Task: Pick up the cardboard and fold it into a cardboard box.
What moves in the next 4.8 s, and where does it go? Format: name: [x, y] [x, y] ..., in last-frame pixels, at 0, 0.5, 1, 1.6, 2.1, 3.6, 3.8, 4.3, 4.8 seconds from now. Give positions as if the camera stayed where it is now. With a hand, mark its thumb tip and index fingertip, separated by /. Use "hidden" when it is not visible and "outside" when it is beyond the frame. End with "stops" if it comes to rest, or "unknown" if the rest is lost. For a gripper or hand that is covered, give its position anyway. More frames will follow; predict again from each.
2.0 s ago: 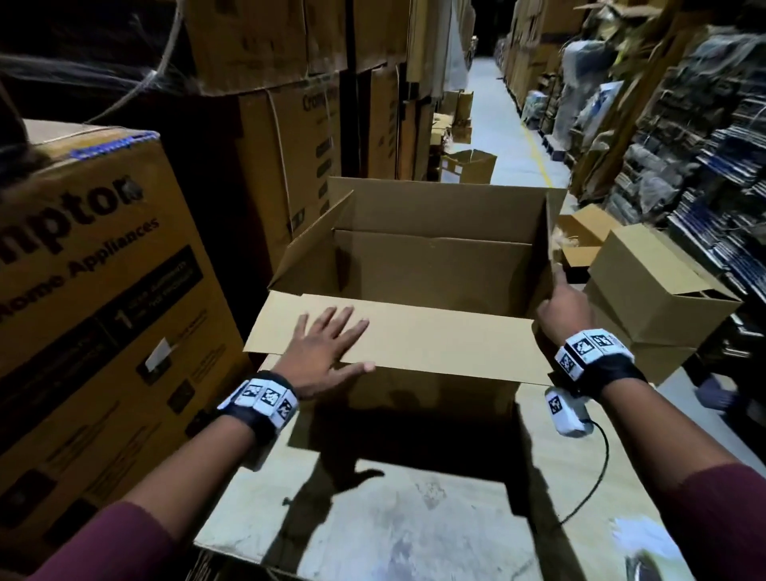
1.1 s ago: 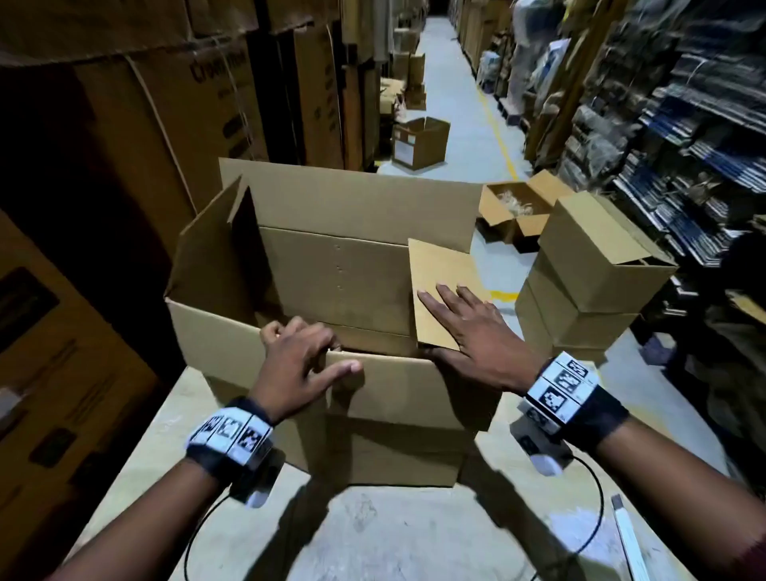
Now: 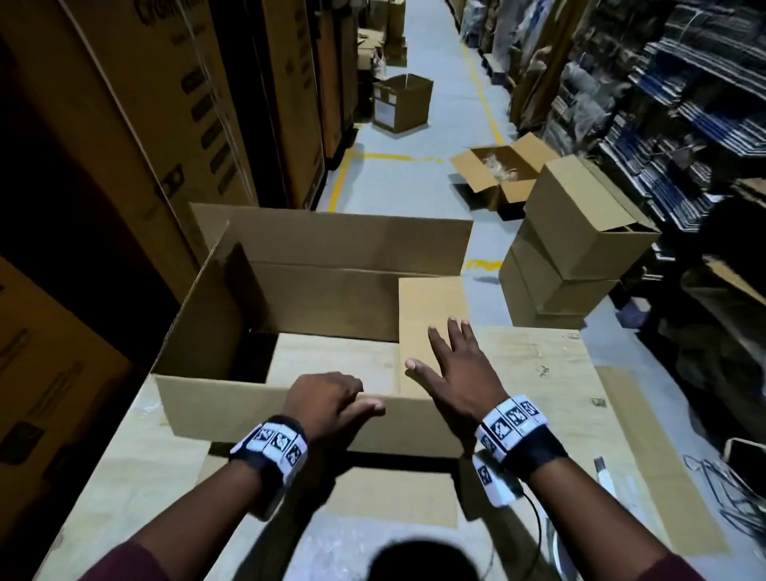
brown cardboard box: [323, 335] [313, 383] [310, 388] [325, 378] [310, 377] [303, 392] [301, 392] [296, 392] [293, 392]
left hand: [382, 405]/[342, 404] [367, 423]/[335, 439] [179, 418]/[136, 370] [168, 506]/[219, 432] [204, 392]/[219, 356] [390, 364]/[387, 324] [412, 380]/[389, 305] [414, 391]/[400, 310] [413, 376]/[407, 332]
right hand: [413, 359]/[434, 324] [407, 384]/[432, 353] [284, 452]/[323, 390] [315, 543]/[291, 469] [266, 405]/[296, 371] [419, 398]/[423, 354] [434, 395]/[473, 351] [427, 411]/[461, 365] [430, 403]/[461, 366]

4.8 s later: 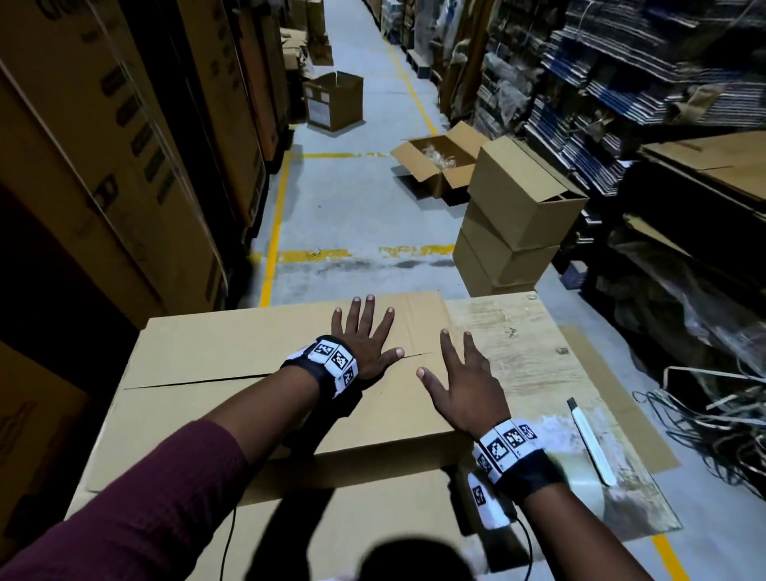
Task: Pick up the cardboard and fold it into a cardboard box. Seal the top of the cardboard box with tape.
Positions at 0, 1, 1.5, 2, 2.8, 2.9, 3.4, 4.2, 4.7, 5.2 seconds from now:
brown cardboard box: [281, 389] [324, 388] [324, 388] [324, 388] [324, 388] [312, 388] [332, 384] [339, 384] [329, 381] [331, 383]
roll of clear tape: [577, 484] [589, 482] [624, 470] [683, 451] [271, 331] [227, 355] [167, 362] [154, 367] [229, 352] [271, 355]
left hand: [401, 349]/[388, 309] [578, 455]/[567, 447] [565, 422]/[585, 448] [592, 401]/[586, 405] [170, 330]/[172, 345] [128, 356]/[128, 371] [115, 398]/[121, 405] [121, 400]/[120, 369] [163, 426]/[133, 371] [203, 407]/[169, 351]
right hand: [422, 369]/[444, 331] [559, 481]/[586, 472] [615, 484]/[620, 456] [680, 471]/[673, 427] [277, 343]/[277, 311] [231, 363]/[231, 332] [157, 371]/[155, 335] [174, 379]/[166, 334] [242, 369]/[251, 336] [276, 372]/[285, 347]

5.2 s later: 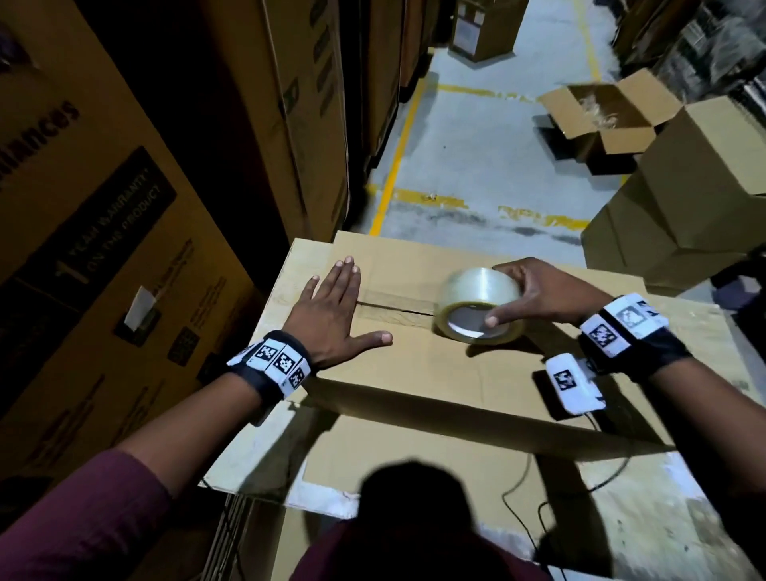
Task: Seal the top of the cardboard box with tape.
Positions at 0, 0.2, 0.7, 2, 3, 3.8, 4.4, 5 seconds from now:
brown cardboard box: [473, 341] [472, 342] [489, 346] [502, 356] [544, 364] [638, 372] [703, 395] outside
roll of clear tape: [480, 307] [587, 326] [750, 351] [710, 370] [693, 379] [710, 378] [682, 393] [684, 393]
white utility knife: [764, 492] [764, 492] [764, 492] [764, 492] [764, 492] [764, 492] [764, 492] [749, 457]
left hand: [389, 334]/[354, 270] [390, 335]/[357, 270] [387, 328]/[356, 268] [389, 324]/[358, 268] [510, 372]/[477, 305] [668, 337]/[646, 273] [666, 356]/[629, 281] [667, 357]/[643, 291]
right hand: [481, 326]/[483, 301] [590, 334]/[578, 313] [686, 298]/[748, 323] [665, 301]/[680, 342] [666, 313]/[656, 338] [699, 359]/[665, 360] [681, 366]/[657, 375] [722, 469]/[725, 481]

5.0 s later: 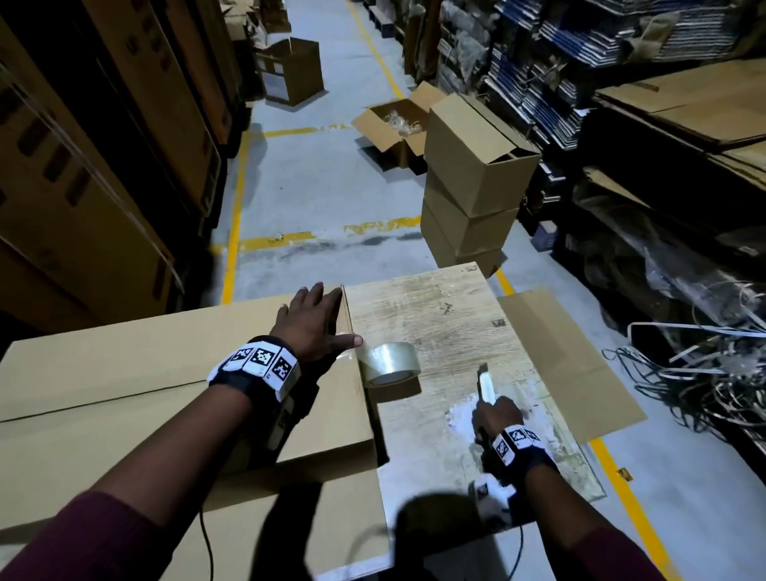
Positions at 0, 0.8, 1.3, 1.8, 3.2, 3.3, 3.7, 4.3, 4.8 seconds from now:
brown cardboard box: [180, 407] [131, 350] stops
roll of clear tape: [389, 364] [419, 334] [418, 336] [423, 342] [427, 332] stops
white utility knife: [486, 389] [460, 350] [467, 343] [463, 353] [389, 395] [390, 382] [384, 358] [386, 359] [393, 365]
left hand: [358, 340]/[336, 287] [366, 322]/[386, 303] [407, 331]/[407, 333] [408, 336]/[417, 335] [413, 326]/[422, 324] stops
right hand: [478, 408]/[484, 417] [433, 335]/[450, 339] [437, 332]/[460, 331] [448, 353]/[470, 350] [405, 411]/[419, 420] [407, 409]/[413, 418] [402, 389]/[404, 396] [397, 385]/[410, 385] [395, 402]/[412, 395]

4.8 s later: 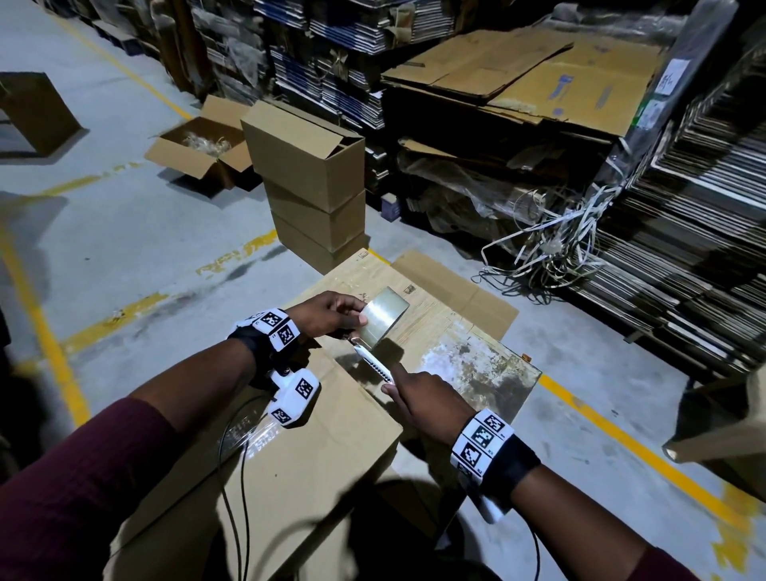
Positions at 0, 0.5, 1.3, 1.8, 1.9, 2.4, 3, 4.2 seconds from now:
roll of clear tape: [381, 316] [379, 306] [334, 277] [316, 295] stops
white utility knife: [373, 362] [383, 381] hidden hidden hidden hidden hidden hidden
left hand: [364, 322]/[368, 317] [364, 310]/[365, 307] [311, 287]/[320, 279] [303, 308]/[309, 303] [301, 307]/[309, 302] [298, 314]/[308, 304] stops
right hand: [386, 394]/[395, 380] [402, 400]/[405, 385] [330, 350]/[322, 367] [341, 351]/[337, 355] [333, 363]/[335, 340] [344, 350]/[343, 370] [354, 355]/[347, 347] [333, 365]/[346, 390]

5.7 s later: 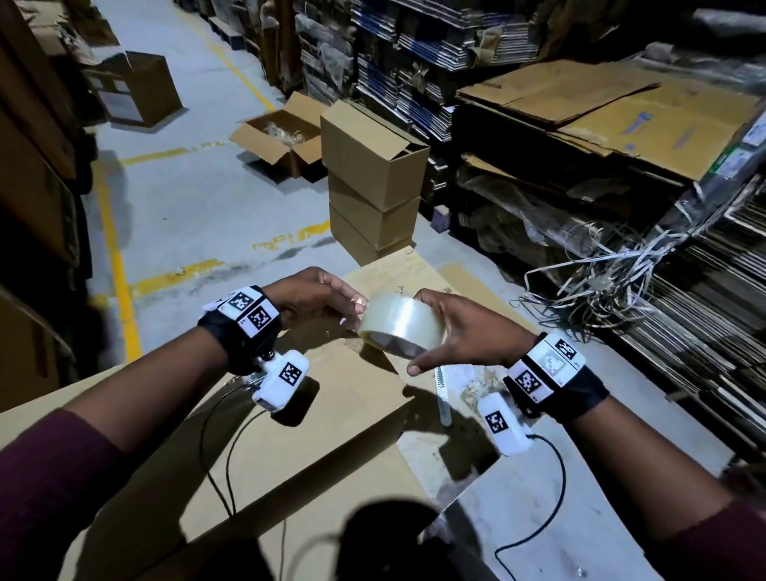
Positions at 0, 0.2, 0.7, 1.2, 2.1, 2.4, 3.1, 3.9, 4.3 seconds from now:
brown cardboard box: [215, 449] [215, 449] [215, 449] [215, 449] [215, 449] [215, 449] [218, 433] [202, 422] [198, 430]
roll of clear tape: [401, 326] [399, 337] [377, 334] [363, 317] [379, 320] [446, 411] [423, 458] [416, 452] [416, 452]
left hand: [358, 313]/[365, 307] [360, 309]/[364, 310] [329, 267]/[336, 264] [317, 280]/[332, 285] [340, 276]/[312, 293] [340, 276]/[309, 292] [353, 310]/[315, 289] [340, 305]/[323, 299] [337, 290]/[323, 296]
right hand: [408, 372]/[411, 322] [406, 385]/[410, 341] [363, 302]/[369, 319] [356, 282]/[352, 296] [382, 286]/[399, 325] [443, 365]/[480, 399] [416, 417]/[440, 444] [369, 373]/[378, 377] [339, 321]/[346, 306]

